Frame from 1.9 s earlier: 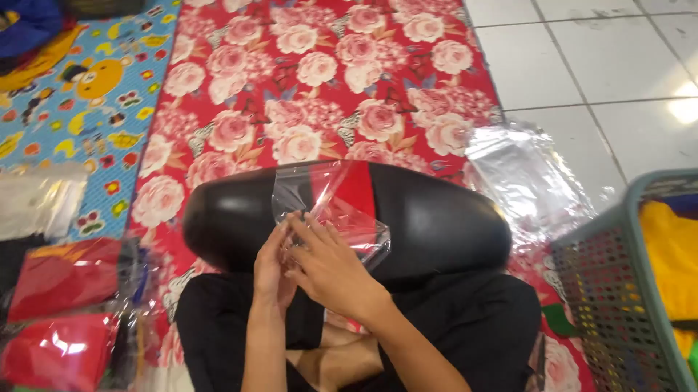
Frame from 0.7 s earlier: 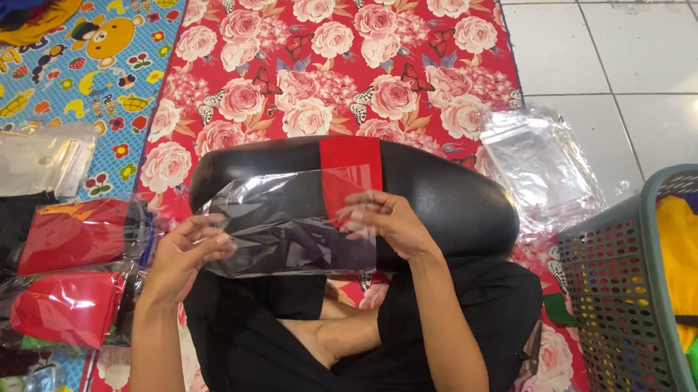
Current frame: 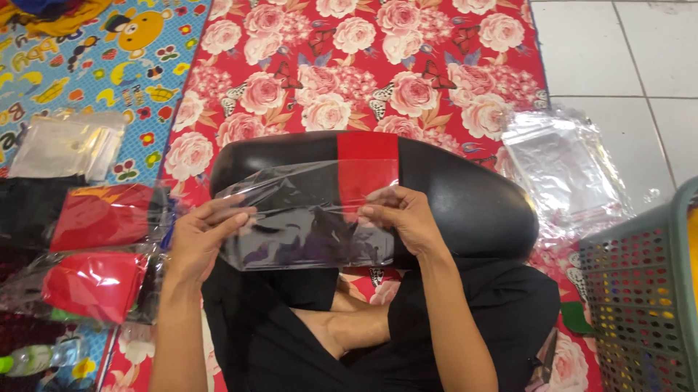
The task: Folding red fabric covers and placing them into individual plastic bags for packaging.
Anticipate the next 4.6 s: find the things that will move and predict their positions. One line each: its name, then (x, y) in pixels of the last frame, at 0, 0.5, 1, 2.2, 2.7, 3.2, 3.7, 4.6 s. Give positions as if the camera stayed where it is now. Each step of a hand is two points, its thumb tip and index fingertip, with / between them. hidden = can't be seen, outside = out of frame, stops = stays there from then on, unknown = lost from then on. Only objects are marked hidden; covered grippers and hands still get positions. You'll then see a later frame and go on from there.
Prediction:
clear plastic bag: (308, 216) (304, 212) (223, 106) (292, 180) (292, 182) (290, 182) (292, 187) (292, 188)
left hand: (248, 217)/(242, 194) (252, 215)/(241, 193) (191, 159)/(178, 141) (312, 227)/(308, 220) (316, 229)/(310, 222) (308, 225)/(307, 219) (302, 220)/(304, 218) (316, 223)/(317, 223)
right hand: (363, 212)/(370, 198) (368, 205)/(369, 185) (380, 192)/(385, 174) (308, 230)/(313, 200) (319, 214)/(317, 200) (314, 221)/(319, 210) (316, 221)/(319, 214) (320, 217)/(327, 208)

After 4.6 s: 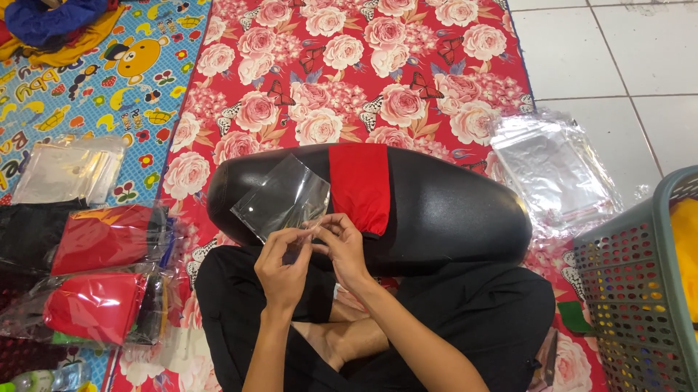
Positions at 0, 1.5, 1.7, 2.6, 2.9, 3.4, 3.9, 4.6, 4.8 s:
clear plastic bag: (282, 200) (310, 215) (314, 218) (344, 248) (333, 251) (310, 249) (324, 229) (343, 217) (336, 231)
left hand: (307, 233)/(308, 233) (318, 228)/(323, 230) (327, 232)/(334, 230) (340, 255)/(360, 245) (321, 250)/(327, 239) (290, 228)/(287, 221) (292, 206)/(291, 204) (321, 241)/(320, 239) (349, 295)/(353, 284)
right hand: (311, 227)/(318, 218) (304, 255)/(304, 261) (308, 260)/(307, 262) (330, 280)/(314, 273) (326, 267)/(312, 249) (325, 263)/(306, 241) (328, 237)/(320, 221) (329, 248)/(323, 228) (321, 262)/(310, 229)

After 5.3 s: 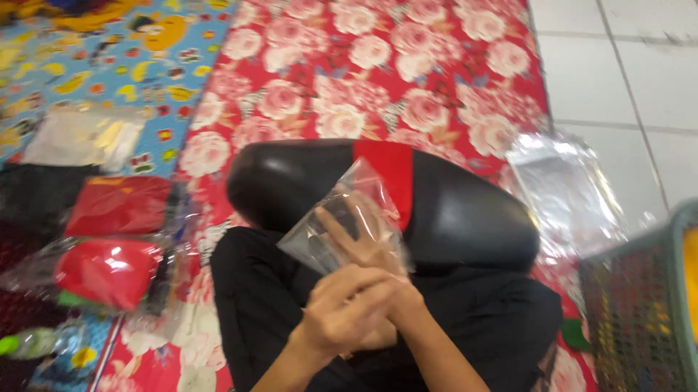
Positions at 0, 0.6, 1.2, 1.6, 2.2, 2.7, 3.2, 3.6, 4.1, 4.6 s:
clear plastic bag: (347, 223) (327, 203) (318, 189) (323, 148) (312, 171) (312, 169) (312, 173) (322, 179) (304, 175) (306, 173)
left hand: (389, 294)/(395, 283) (366, 279)/(368, 276) (296, 235)/(292, 210) (302, 192)/(299, 184) (299, 199)/(296, 198) (304, 201)/(298, 202) (305, 203)/(299, 202) (300, 197)/(295, 199) (307, 207)/(302, 208) (307, 205)/(301, 206)
right hand: (323, 238)/(315, 212) (313, 237)/(335, 203) (280, 182)/(293, 145) (303, 164)/(287, 144) (296, 180)/(303, 170) (275, 171)/(276, 145) (272, 173)/(275, 148) (294, 182)/(292, 158) (281, 168)/(275, 153) (268, 166)/(274, 140)

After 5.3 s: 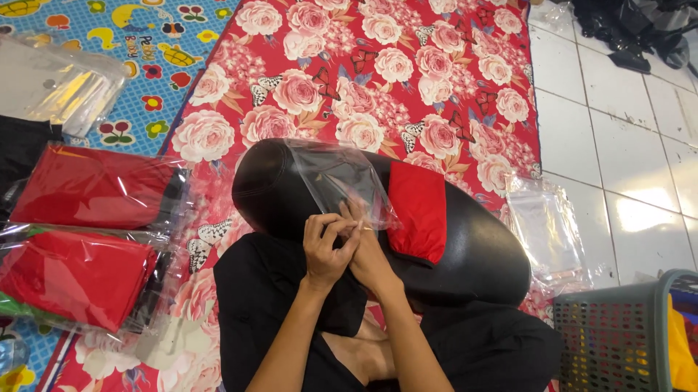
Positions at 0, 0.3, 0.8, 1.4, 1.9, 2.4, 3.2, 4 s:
folded red fabric cover: (417, 212) (417, 212) (430, 211) (436, 208) (445, 222) (454, 244) (414, 282) (465, 240)
left hand: (357, 222)/(355, 224) (349, 236)/(346, 235) (411, 259)/(389, 245) (434, 242)/(405, 240) (439, 256)/(421, 252) (423, 247)/(412, 254) (392, 271)/(385, 261) (351, 232)/(355, 230)
right hand: (340, 233)/(342, 205) (424, 255)/(435, 248) (434, 246)/(443, 245) (435, 252)/(441, 246) (450, 256)/(453, 255) (470, 261)/(472, 256) (443, 290)/(443, 276) (477, 267)/(484, 257)

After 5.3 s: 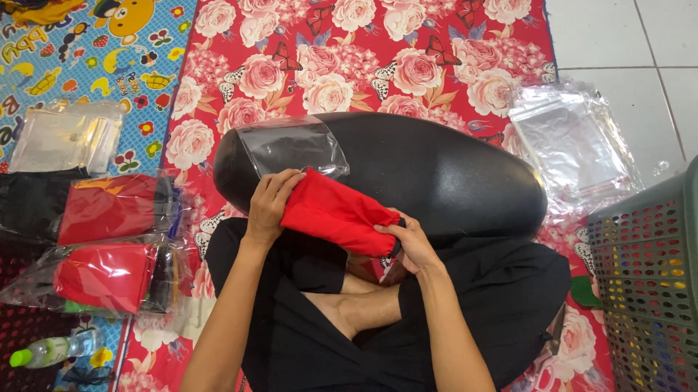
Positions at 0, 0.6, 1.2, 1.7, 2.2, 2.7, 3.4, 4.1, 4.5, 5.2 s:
clear plastic bag: (292, 150) (292, 150) (291, 154) (291, 158) (316, 152) (335, 155) (341, 162) (387, 169) (397, 172) (394, 172)
folded red fabric cover: (341, 215) (348, 207) (359, 200) (356, 200) (364, 187) (372, 182) (369, 185) (397, 170) (404, 172) (396, 167)
left hand: (297, 186)/(303, 172) (309, 195)/(311, 175) (307, 195)/(316, 181) (315, 199)/(337, 186) (326, 194)/(352, 181) (345, 205)/(372, 193) (378, 199)/(383, 174) (444, 215)/(456, 200) (439, 223)/(440, 207) (406, 227)/(408, 214)
right hand: (374, 227)/(372, 212) (382, 222)/(382, 205) (383, 216)/(387, 202) (380, 217)/(383, 201) (389, 209)/(395, 196) (396, 206)/(402, 195) (392, 208)/(396, 195) (420, 200)/(421, 193) (432, 194)/(427, 199) (409, 178)/(405, 188)

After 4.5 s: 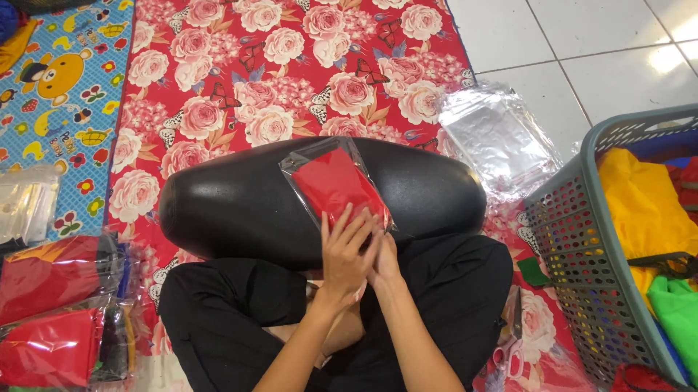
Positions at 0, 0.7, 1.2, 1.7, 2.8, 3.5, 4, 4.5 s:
clear plastic bag: (337, 191) (330, 193) (349, 189) (351, 197) stops
folded red fabric cover: (339, 191) (331, 187) (350, 184) (351, 190) (353, 184) (356, 188) (355, 181) (353, 181)
left hand: (381, 233)/(378, 218) (349, 242)/(348, 230) (354, 260)/(356, 253) (362, 259)/(363, 252) (360, 257)/(363, 250) (370, 257)/(370, 254) (397, 221)/(412, 207) (393, 225)/(409, 212)
right hand: (367, 207)/(365, 213) (343, 195)/(345, 205) (369, 206)/(384, 217) (370, 199)/(381, 214) (377, 217)/(378, 234) (385, 223)/(386, 224) (390, 225)/(385, 220) (386, 240)/(386, 232)

